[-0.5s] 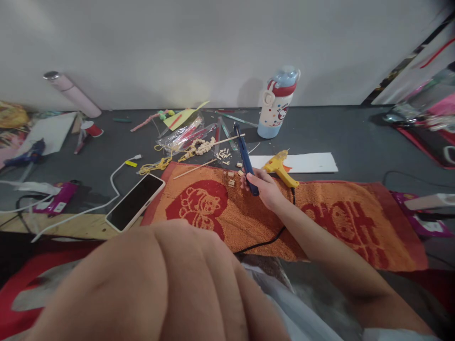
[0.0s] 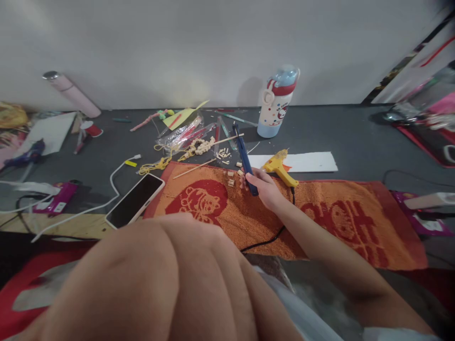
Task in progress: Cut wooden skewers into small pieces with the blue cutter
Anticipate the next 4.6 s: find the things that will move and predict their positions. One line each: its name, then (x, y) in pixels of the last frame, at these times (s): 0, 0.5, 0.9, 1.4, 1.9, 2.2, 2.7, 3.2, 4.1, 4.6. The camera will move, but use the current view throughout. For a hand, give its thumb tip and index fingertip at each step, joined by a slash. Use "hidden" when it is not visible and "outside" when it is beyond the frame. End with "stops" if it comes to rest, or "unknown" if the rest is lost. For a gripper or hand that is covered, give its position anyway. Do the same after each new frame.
blue cutter: (245, 159) (244, 157) (237, 160) (234, 168) stops
wooden skewer: (225, 140) (225, 139) (221, 142) (212, 151) (210, 153) stops
right hand: (245, 175)/(246, 178) (245, 175)/(245, 176) (240, 180)/(239, 176) (238, 188)/(233, 182) (237, 188)/(238, 172) (239, 186)/(238, 174) stops

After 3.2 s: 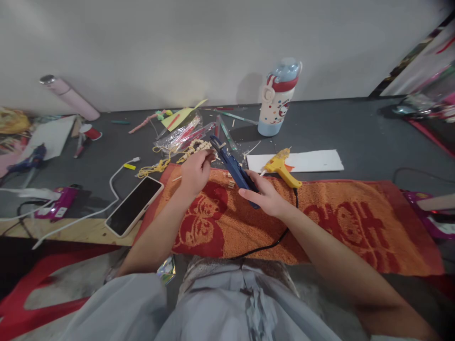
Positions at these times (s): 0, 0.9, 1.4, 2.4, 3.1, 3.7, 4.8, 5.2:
blue cutter: (233, 169) (233, 168) (234, 168) (235, 160) (230, 161) (249, 158) (266, 149) (264, 150)
wooden skewer: (208, 156) (208, 156) (209, 157) (210, 150) (204, 159) (222, 143) (243, 126) (240, 129)
left hand: (207, 157)/(213, 153) (206, 158)/(213, 153) (206, 160)/(215, 159) (236, 168)/(231, 173) (246, 175)/(239, 168) (227, 166)/(229, 164) (240, 155)/(241, 157) (240, 154)/(240, 155)
right hand: (238, 190)/(236, 177) (238, 190)/(236, 177) (240, 189)/(237, 178) (241, 182)/(236, 179) (238, 185)/(233, 176) (250, 170)/(250, 175) (264, 156)/(261, 162) (263, 158)/(260, 164)

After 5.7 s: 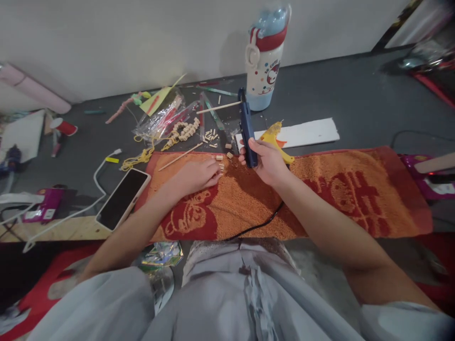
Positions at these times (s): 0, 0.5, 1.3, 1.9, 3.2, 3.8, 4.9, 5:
wooden skewer: (218, 107) (215, 112) (215, 139) stops
left hand: (220, 176)/(217, 176) (218, 185)/(219, 183) (219, 183)/(219, 179) (222, 179)/(223, 170) (217, 183)/(221, 180) (215, 180)/(218, 177) (219, 178)/(222, 169) (219, 177)/(222, 169)

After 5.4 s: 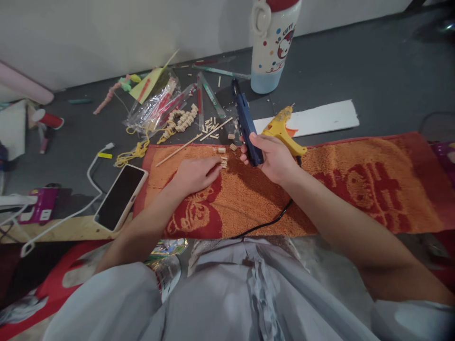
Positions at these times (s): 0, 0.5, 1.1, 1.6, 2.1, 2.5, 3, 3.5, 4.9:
blue cutter: (246, 122) (246, 122) (246, 122) (246, 122) (249, 120) (249, 122) (250, 123) (249, 124) (227, 131)
wooden skewer: (216, 130) (216, 130) (216, 130) (216, 130) (216, 130) (223, 123) (228, 121) (215, 133) (206, 164)
left hand: (219, 168)/(220, 163) (219, 174)/(220, 171) (218, 176)/(222, 173) (211, 162)/(214, 160) (207, 138)/(209, 137) (221, 120)/(220, 124) (224, 120)/(222, 121) (210, 133)/(207, 134) (211, 166)/(213, 164)
right hand: (248, 133)/(247, 142) (248, 133)/(247, 142) (248, 132)/(247, 142) (248, 132)/(247, 142) (251, 129)/(249, 138) (248, 129)/(250, 141) (249, 130)/(249, 141) (248, 131)/(249, 144) (231, 151)/(237, 157)

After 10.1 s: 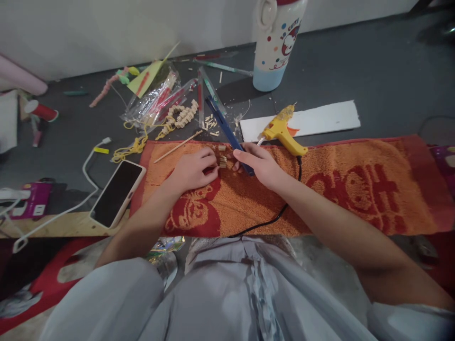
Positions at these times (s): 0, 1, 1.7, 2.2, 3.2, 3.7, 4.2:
blue cutter: (227, 131) hidden (215, 152) (213, 158) (211, 156) (214, 153) (216, 136)
wooden skewer: (211, 168) (183, 139) (174, 140) (171, 143) (175, 143) (176, 144) (180, 120)
left hand: (217, 169)/(215, 170) (185, 136)/(180, 142) (183, 135)/(180, 141) (184, 139)/(180, 145) (183, 139)/(176, 150) (184, 141)/(183, 144) (220, 156)/(220, 152)

